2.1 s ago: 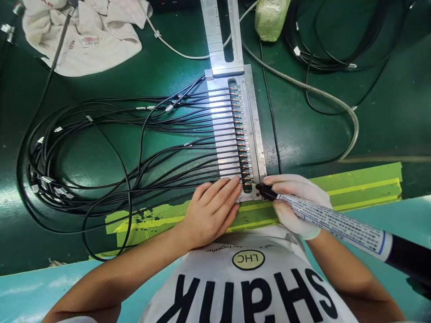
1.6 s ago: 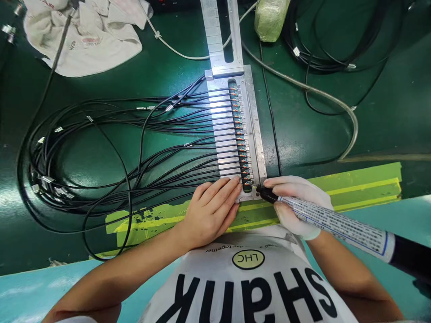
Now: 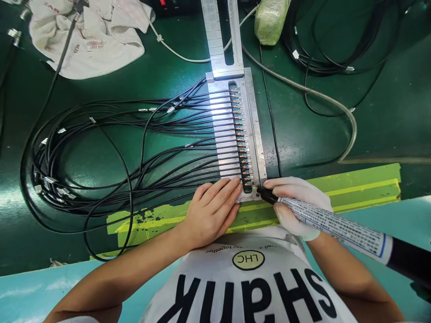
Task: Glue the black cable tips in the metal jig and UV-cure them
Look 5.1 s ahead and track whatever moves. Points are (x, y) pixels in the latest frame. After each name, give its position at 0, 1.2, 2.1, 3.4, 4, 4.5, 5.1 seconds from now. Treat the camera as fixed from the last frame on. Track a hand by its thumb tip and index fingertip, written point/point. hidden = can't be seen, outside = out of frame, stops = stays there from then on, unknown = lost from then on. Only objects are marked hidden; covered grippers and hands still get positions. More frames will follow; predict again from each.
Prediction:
black glue dispenser syringe with white label: (343, 231) outside hidden hidden hidden hidden hidden
tape-wrapped holder bottle: (271, 21) outside (240, 146) (298, 2) stops
slotted metal jig with hinged lid: (236, 135) (236, 135) (236, 135) (241, 147) (228, 160) (238, 153) (239, 152)
left hand: (234, 206)/(246, 189) outside (197, 193)/(205, 152) (193, 146)/(184, 120) (194, 148)/(185, 122) (188, 180)/(187, 150) (207, 278)/(214, 228)

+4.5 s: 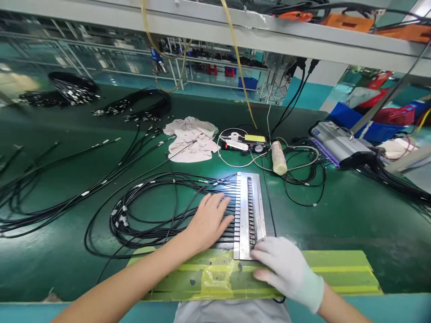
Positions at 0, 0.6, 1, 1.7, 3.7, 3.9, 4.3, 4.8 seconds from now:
slotted metal jig with hinged lid: (249, 216) (250, 217) (251, 216) (252, 214) hidden (253, 213) (324, 225) outside
bundle of black cables: (162, 211) (162, 211) (162, 211) (162, 211) (173, 221) (202, 220) (245, 217) (324, 213)
left hand: (232, 216)/(233, 203) (228, 295)/(235, 259) (225, 267)/(230, 259) (227, 169)/(224, 169) (139, 184)/(138, 188) unknown
right hand: (258, 269)/(253, 256) (281, 248)/(273, 232) (257, 245)/(254, 227) (258, 239)/(253, 229) unknown

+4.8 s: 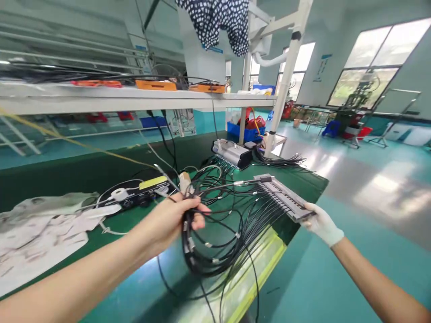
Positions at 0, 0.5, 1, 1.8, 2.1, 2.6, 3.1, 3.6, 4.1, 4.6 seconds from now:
slotted metal jig with hinged lid: (283, 196) (277, 177) (272, 175) (270, 174) (277, 183) stops
bundle of black cables: (219, 229) (250, 213) stops
silver UV curing lamp: (232, 153) (232, 153) (232, 153) (232, 153) (231, 153) (231, 155) (256, 157) (277, 169) (274, 170) (273, 169)
left hand: (202, 199)/(203, 208) (235, 206)/(234, 208) (219, 212)/(214, 214) (179, 230)/(178, 234) (178, 228)/(177, 235) (175, 227)/(177, 232) (176, 227)/(176, 233) (181, 227)/(178, 233) stops
right hand: (304, 203)/(296, 205) (294, 178)/(292, 179) (278, 176)/(280, 173) (271, 188)/(273, 186) (242, 151)/(245, 149) (229, 144)/(231, 142) (257, 145)/(259, 142) (281, 154)/(283, 154) (278, 156)/(281, 156) (279, 155)/(282, 153)

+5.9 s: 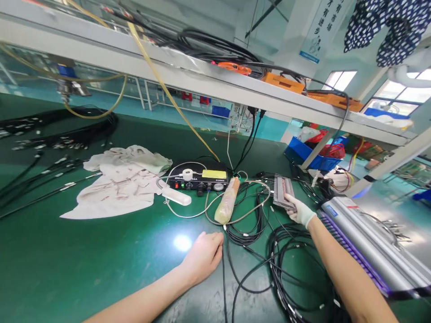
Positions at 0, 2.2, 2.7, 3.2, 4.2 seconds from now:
tape-wrapped holder bottle: (228, 201) (228, 201) (236, 202) (265, 220) (265, 220)
slotted metal jig with hinged lid: (284, 193) outside outside outside (206, 306)
bundle of black cables: (248, 215) hidden outside outside outside
right hand: (285, 195)/(283, 198) outside (197, 254)/(208, 242) outside (216, 152)/(219, 149)

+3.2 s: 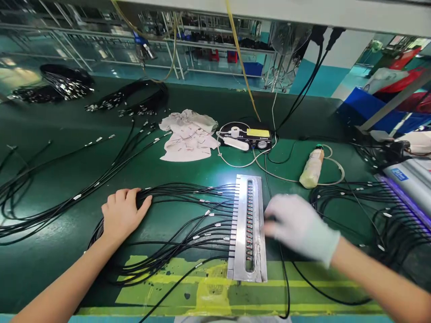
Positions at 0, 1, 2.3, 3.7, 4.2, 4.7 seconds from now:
slotted metal jig with hinged lid: (248, 228) (263, 216) stops
bundle of black cables: (158, 233) (177, 223) (186, 230) (189, 228) (195, 231) (191, 231)
left hand: (151, 198)/(139, 191) (166, 190)/(158, 184) (248, 189)/(236, 185) (238, 207)/(234, 201) (244, 209)/(236, 206) (240, 212)/(232, 209)
right hand: (262, 229)/(269, 223) (267, 101)/(269, 99) (277, 174)/(273, 173) stops

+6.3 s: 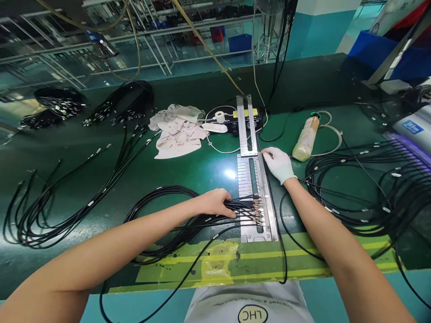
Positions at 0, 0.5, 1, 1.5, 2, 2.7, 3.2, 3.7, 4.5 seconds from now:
bundle of black cables: (181, 223) (185, 222) (186, 220) (185, 221) (179, 225) (172, 227) (142, 217) (65, 192) (89, 174)
left hand: (237, 216)/(227, 210) (242, 215)/(235, 213) (240, 209)/(230, 210) (237, 218)/(231, 214) (233, 225)/(231, 224) (233, 222)/(240, 203) unknown

